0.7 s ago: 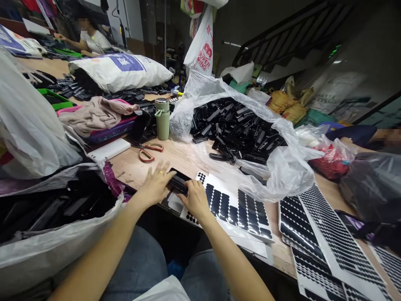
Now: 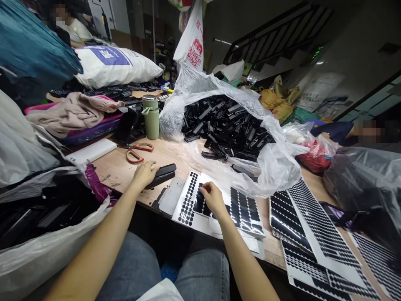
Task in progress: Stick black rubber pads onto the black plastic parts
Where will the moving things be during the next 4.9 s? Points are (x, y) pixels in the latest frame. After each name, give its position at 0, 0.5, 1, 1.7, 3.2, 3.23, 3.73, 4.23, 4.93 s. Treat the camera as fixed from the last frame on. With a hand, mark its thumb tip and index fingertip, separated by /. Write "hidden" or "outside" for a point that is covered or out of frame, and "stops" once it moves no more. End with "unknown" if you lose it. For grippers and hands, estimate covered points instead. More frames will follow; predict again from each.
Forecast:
black plastic part: (160, 178) (164, 176) (168, 183) (177, 191) (189, 195) (189, 196) (189, 200) (189, 201) hidden
left hand: (160, 167)/(158, 165) (162, 180)/(152, 177) (167, 189)/(166, 175) (179, 197)/(180, 184) (182, 201)/(182, 189) (181, 201)/(182, 190) (183, 205)/(184, 194) (182, 207)/(185, 196) unknown
right hand: (201, 187)/(202, 189) (195, 188)/(193, 190) (180, 178)/(180, 182) (187, 189)/(185, 192) (204, 191)/(205, 195) (204, 193)/(205, 196) (203, 199)/(206, 202) (206, 200)/(205, 205) (176, 175)/(178, 170)

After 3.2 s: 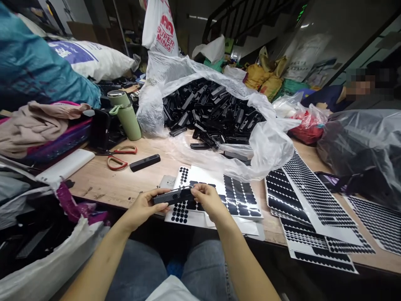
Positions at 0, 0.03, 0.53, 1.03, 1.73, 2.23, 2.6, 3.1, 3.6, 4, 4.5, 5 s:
black plastic part: (199, 146) (199, 146) (199, 146) (199, 146) (199, 146) (199, 146) (199, 146) (200, 146) (180, 147) (157, 148) (169, 198) (168, 197)
black plastic part: hidden hidden hidden hidden hidden hidden hidden (204, 138) (199, 146) (188, 165) stops
black plastic part: hidden hidden hidden hidden hidden hidden hidden hidden (204, 147) (200, 163) stops
right hand: (192, 188)/(194, 191) (191, 190)/(194, 192) (191, 196)/(195, 199) (194, 197)/(195, 202) (159, 176)/(161, 170) (138, 171)/(144, 161) unknown

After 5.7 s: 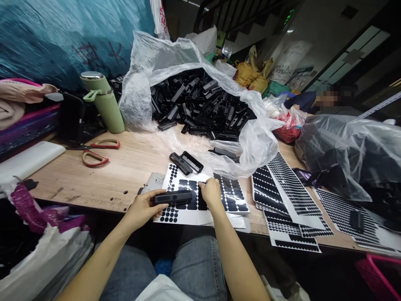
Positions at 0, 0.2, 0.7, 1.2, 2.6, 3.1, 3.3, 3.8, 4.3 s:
black plastic part: (180, 164) (180, 164) (180, 164) (180, 164) (178, 162) (177, 162) (163, 186) (157, 191) (154, 194)
right hand: (203, 182)/(207, 181) (203, 183)/(207, 182) (205, 183)/(204, 184) (172, 197)/(171, 201) (181, 173)/(184, 169) (182, 175)/(187, 167) (170, 184)/(174, 178) (171, 168)/(170, 169) (164, 188)/(164, 190)

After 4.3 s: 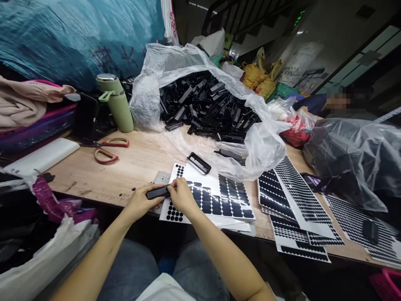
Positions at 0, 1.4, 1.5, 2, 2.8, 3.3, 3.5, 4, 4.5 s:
black plastic part: (160, 191) (173, 200) (172, 199) (170, 201) (161, 196) hidden hidden hidden hidden
black plastic part: (199, 163) (199, 163) (199, 163) (199, 163) (201, 161) (171, 190) stops
left hand: (165, 196)/(165, 186) (175, 204)/(176, 193) (174, 205)/(176, 194) (173, 205)/(177, 195) (159, 201)/(157, 187) (153, 191)/(141, 166) (170, 187)/(164, 179) (172, 193)/(166, 183) (172, 195)/(166, 185)
right hand: (171, 186)/(170, 189) (184, 195)/(183, 198) (180, 197)/(179, 201) (176, 199)/(174, 203) (193, 174)/(197, 170) (181, 191)/(177, 186) (179, 170)/(179, 170) (179, 168)/(177, 169) (179, 186)/(177, 190)

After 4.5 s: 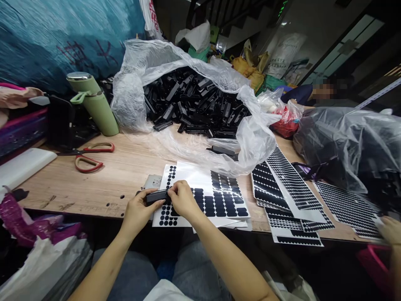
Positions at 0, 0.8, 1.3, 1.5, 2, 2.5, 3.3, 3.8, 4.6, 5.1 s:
black plastic part: (159, 196) (166, 196) (176, 202) (176, 203) (178, 201) (177, 203) (167, 209) hidden hidden hidden
black plastic part: hidden hidden hidden hidden (226, 152) (226, 152) (226, 152) (218, 146) (169, 163) (143, 192)
black plastic part: hidden hidden hidden hidden hidden hidden hidden hidden (170, 168) (174, 154)
left hand: (163, 200)/(157, 190) (164, 201)/(159, 190) (172, 206)/(168, 195) (173, 206)/(168, 195) (174, 207)/(169, 195) (172, 207)/(168, 195) (153, 215)/(150, 202) (122, 208)/(110, 184) (159, 174)/(158, 162) (133, 185)/(136, 181)
right hand: (171, 190)/(169, 194) (195, 188)/(200, 184) (200, 191)/(205, 187) (204, 190)/(202, 191) (195, 198)/(195, 200) (195, 197)/(194, 201) (194, 199)/(201, 196) (225, 148)/(223, 148) (184, 168)/(180, 161) (171, 187)/(171, 189)

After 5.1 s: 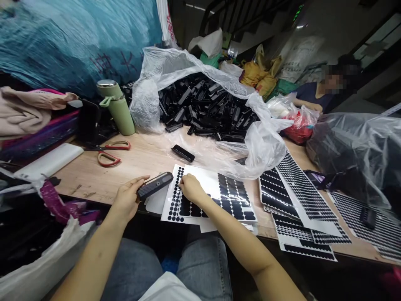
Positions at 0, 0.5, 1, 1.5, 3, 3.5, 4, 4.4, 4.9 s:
black plastic part: (155, 186) (155, 193) (152, 195) (172, 203) (175, 202) (170, 201) hidden hidden hidden
black plastic part: (183, 153) (183, 153) (183, 153) (183, 153) (183, 153) (183, 153) (158, 175) (168, 187) (167, 191)
left hand: (147, 178)/(149, 176) (155, 186)/(156, 183) (155, 186)/(155, 182) (170, 193)/(169, 190) (171, 193)/(170, 189) (160, 195)/(156, 191) (119, 200)/(104, 176) (163, 192)/(158, 181) (165, 196)/(164, 186)
right hand: (179, 184)/(179, 186) (166, 187)/(166, 190) (160, 189)/(159, 192) (196, 192)/(200, 190) (190, 196)/(190, 201) (189, 185)/(194, 182) (171, 173)/(169, 172) (182, 177)/(181, 178) (179, 186)/(178, 190)

